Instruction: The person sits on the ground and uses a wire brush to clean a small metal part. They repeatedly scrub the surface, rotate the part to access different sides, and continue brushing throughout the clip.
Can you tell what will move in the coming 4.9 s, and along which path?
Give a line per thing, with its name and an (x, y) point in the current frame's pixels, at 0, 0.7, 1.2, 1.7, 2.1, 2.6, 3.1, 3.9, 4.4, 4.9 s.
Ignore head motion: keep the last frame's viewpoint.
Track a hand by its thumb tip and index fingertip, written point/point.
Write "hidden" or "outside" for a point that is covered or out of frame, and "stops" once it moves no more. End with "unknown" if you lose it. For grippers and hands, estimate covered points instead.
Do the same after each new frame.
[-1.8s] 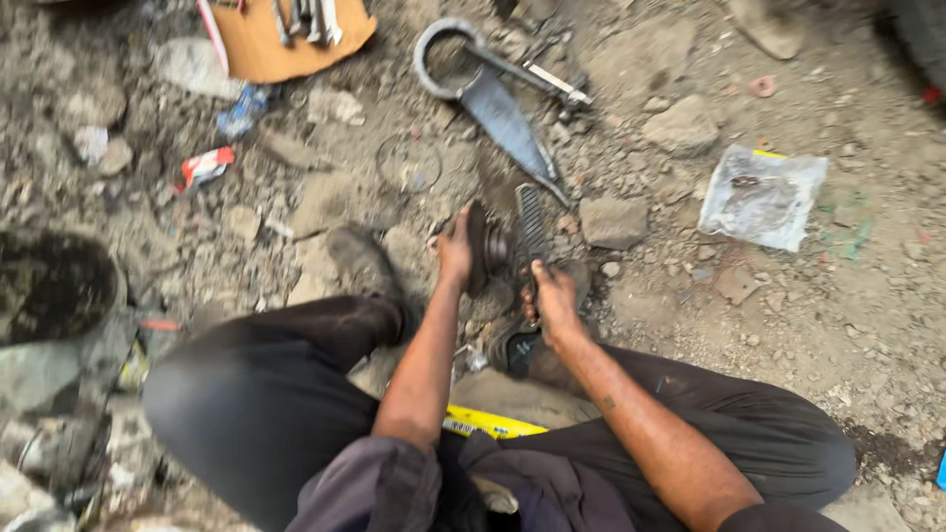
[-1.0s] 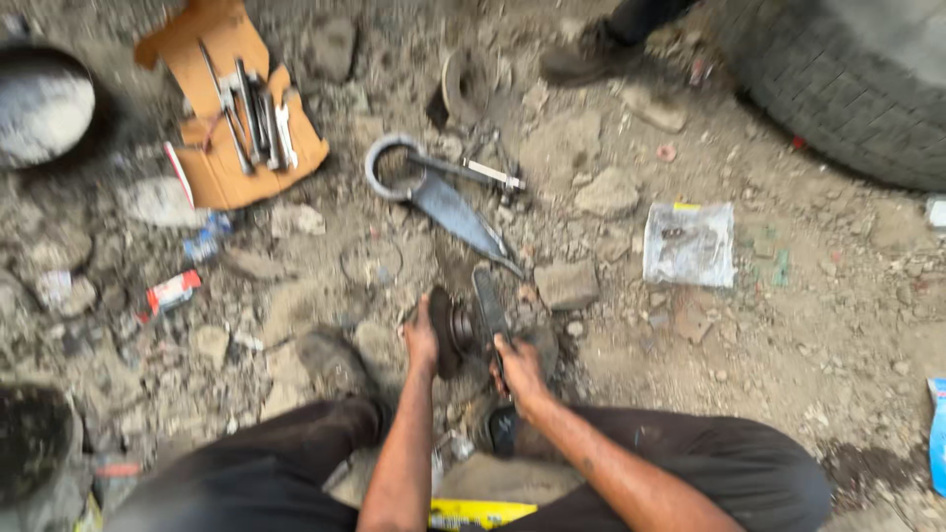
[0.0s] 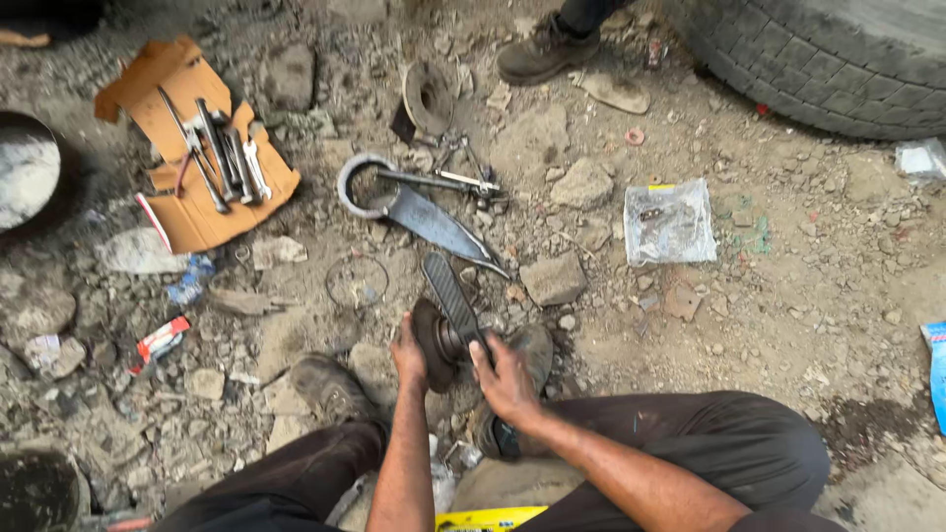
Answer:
black wire brush: (463, 316) (480, 320) (486, 317) (475, 330) (469, 343) (480, 366) (431, 254) (415, 284) (458, 363) (450, 363)
dark round metal flanged hub: (439, 343) (432, 350) (432, 353) (434, 357) (440, 350) (460, 357) (452, 357) (442, 352) stops
left hand: (407, 313)/(407, 328) (393, 325)/(399, 330) (391, 333)/(404, 335) (397, 332)/(407, 338) (415, 318)/(431, 328) (425, 317)/(420, 318) (441, 343)/(429, 337) (406, 346)/(411, 342) (414, 339)/(417, 335) (403, 347)/(409, 345)
right hand: (475, 348)/(477, 353) (489, 336)/(487, 352) (493, 335)/(494, 352) (483, 349)/(478, 365) (476, 356)/(472, 372) (492, 384)/(493, 393) (443, 273)/(448, 289) (426, 291)/(431, 308) (460, 376)/(464, 398) (461, 378)/(468, 397)

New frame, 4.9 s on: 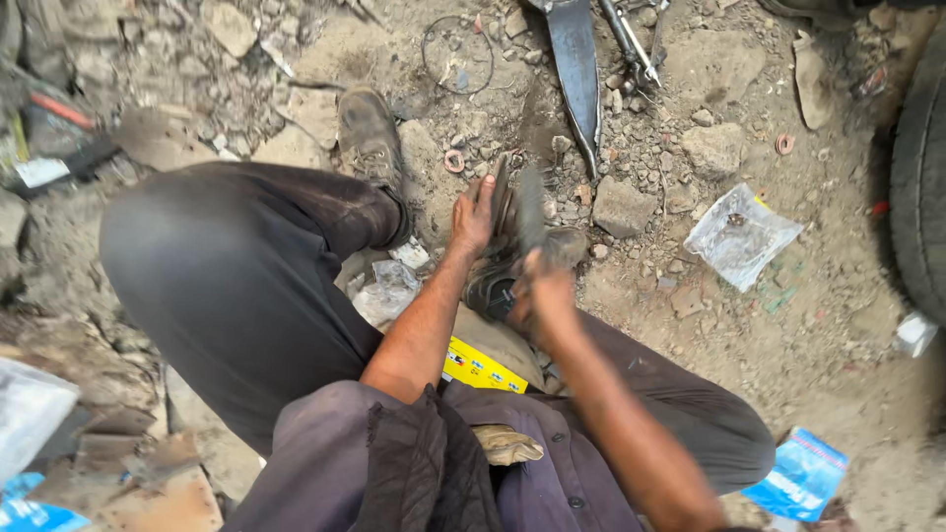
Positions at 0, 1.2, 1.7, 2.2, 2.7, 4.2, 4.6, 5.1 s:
black wire brush: (531, 232) (542, 212) (525, 245) (515, 250) (534, 249) (521, 264) (523, 263) (551, 259)
dark round metal flanged hub: (506, 207) (499, 213) (481, 224) (472, 211) (473, 230) (475, 232) (477, 232) (484, 233)
left hand: (487, 177)/(480, 177) (484, 174)/(480, 179) (485, 174)/(472, 172) (496, 182)/(472, 191) (494, 188)/(487, 199) (493, 190)/(470, 188) (497, 189)/(469, 185) (502, 190)/(470, 185)
right hand: (531, 252)/(520, 272) (529, 240)/(522, 251) (516, 249)/(495, 263) (508, 268)/(487, 277) (521, 271)/(501, 279) (513, 284)/(494, 295) (514, 283)/(495, 294) (539, 283)/(518, 287)

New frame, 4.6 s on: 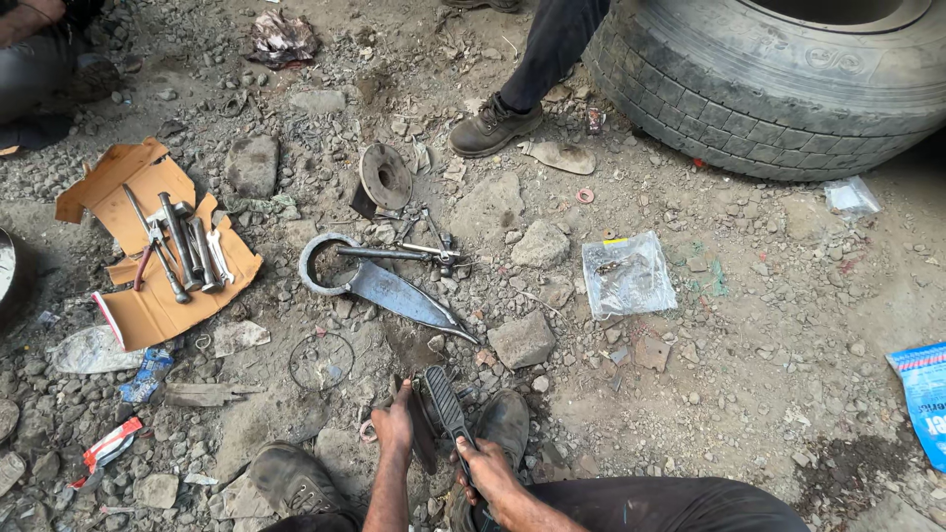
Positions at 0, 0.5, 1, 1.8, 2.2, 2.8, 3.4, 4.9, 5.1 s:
black wire brush: (454, 421) (465, 400) (472, 393) (467, 403) (470, 423) (479, 427) (516, 400) (497, 408) (523, 366)
dark round metal flanged hub: (426, 426) (430, 422) (429, 423) (431, 424) (432, 445) (416, 463) (424, 443) stops
left hand: (407, 387)/(395, 400) (408, 385)/(395, 400) (409, 385)/(394, 402) (412, 387)/(401, 401) (418, 406)/(406, 440) (395, 427)/(384, 432) (399, 410)/(397, 419) stops
right hand: (461, 441)/(456, 463) (471, 425)/(462, 442) (478, 419)/(467, 436) (474, 430)/(466, 446) (470, 444)/(467, 466) (474, 472)/(475, 480) (500, 438)/(516, 452) (481, 447)/(496, 454) (499, 415)/(513, 432)

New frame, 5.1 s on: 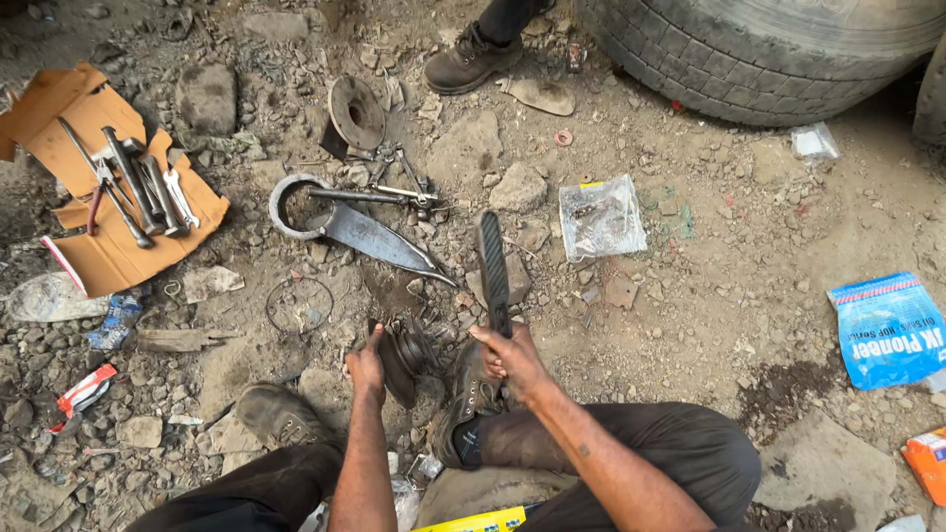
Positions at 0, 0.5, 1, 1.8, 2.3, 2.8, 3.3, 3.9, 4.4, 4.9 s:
black wire brush: (497, 290) (475, 312) (471, 315) (471, 319) (473, 322) (452, 315) (486, 308) (471, 316) (469, 310) (465, 318)
right hand: (474, 334)/(487, 350) (463, 355)/(478, 362) (461, 362)/(473, 367) (462, 362)/(476, 370) (465, 366)/(477, 373) (469, 353)/(477, 341) (478, 347)/(484, 351) (465, 358)/(482, 364) (467, 353)/(474, 356) (461, 358)/(477, 366)

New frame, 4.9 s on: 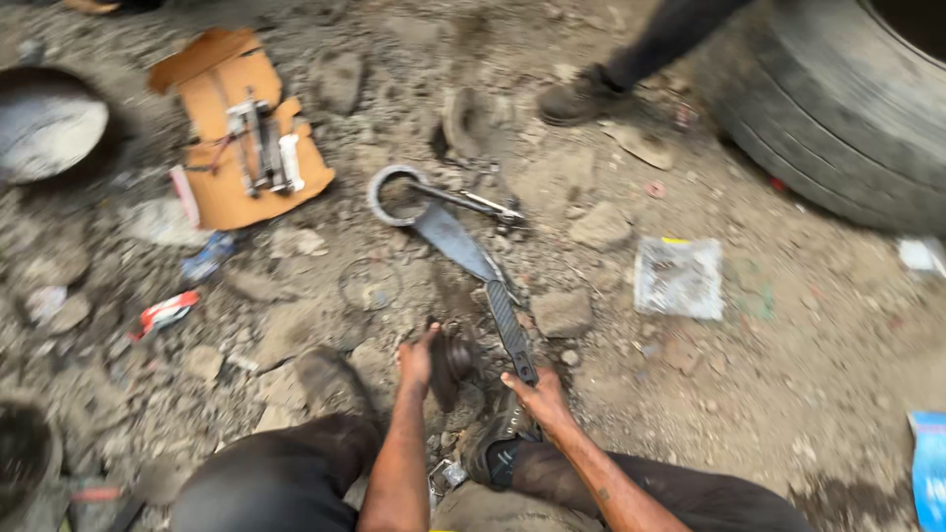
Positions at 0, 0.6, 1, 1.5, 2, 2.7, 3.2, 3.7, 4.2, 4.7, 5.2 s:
black wire brush: (514, 340) (496, 350) (458, 354) (446, 331) (467, 327) (515, 328) (499, 342) (486, 361) (515, 331) (500, 307) (484, 336)
dark round metal flanged hub: (448, 365) (459, 365) (458, 368) (473, 383) (474, 387) (465, 371) (453, 366) (460, 370) (460, 374) (467, 370) (467, 386)
left hand: (435, 329)/(431, 342) (452, 325)/(437, 344) (451, 336)/(452, 344) (468, 345)/(464, 347) (471, 333)/(465, 344) (454, 336)/(461, 349) (435, 338)/(436, 366) (450, 351)/(442, 372) (428, 346)/(436, 363) (443, 357)/(439, 357) (444, 357)/(441, 373)
right hand: (502, 377)/(516, 389) (491, 387)/(504, 399) (453, 389)/(464, 398) (436, 367)/(446, 373) (464, 365)/(470, 361) (506, 354)/(514, 352) (492, 373)/(495, 380) (478, 386)/(480, 390) (499, 361)/(493, 365) (495, 341)/(500, 337) (484, 370)/(489, 365)

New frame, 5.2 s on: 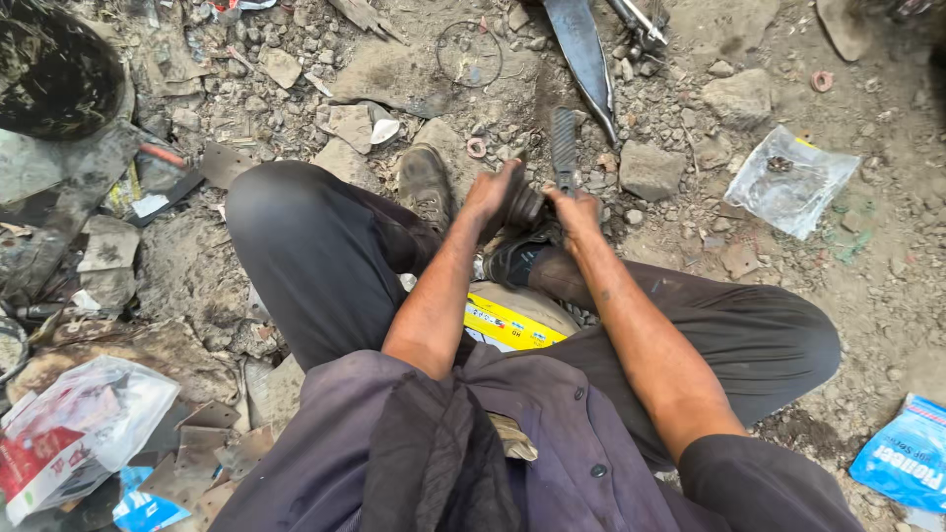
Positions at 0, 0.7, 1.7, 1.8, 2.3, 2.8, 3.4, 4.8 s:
black wire brush: (563, 160) (539, 155) (577, 182) (586, 184) (623, 173) (584, 181) (608, 182) (580, 154)
dark round metal flanged hub: (517, 204) (507, 194) (530, 213) (526, 212) (550, 181) (549, 195) (536, 189) (539, 180)
left hand: (512, 161)/(497, 181) (501, 147)/(487, 176) (528, 157)/(532, 178) (526, 161)/(535, 183) (544, 160)/(547, 164) (560, 162)/(534, 175) (514, 150)/(526, 158) (514, 145)/(522, 151)
right hand: (545, 193)/(550, 194) (527, 193)/(538, 188) (552, 216)/(558, 214) (561, 216)/(563, 214) (584, 205)/(584, 204) (560, 211)/(560, 215) (595, 205)/(582, 222) (583, 179)/(573, 201)

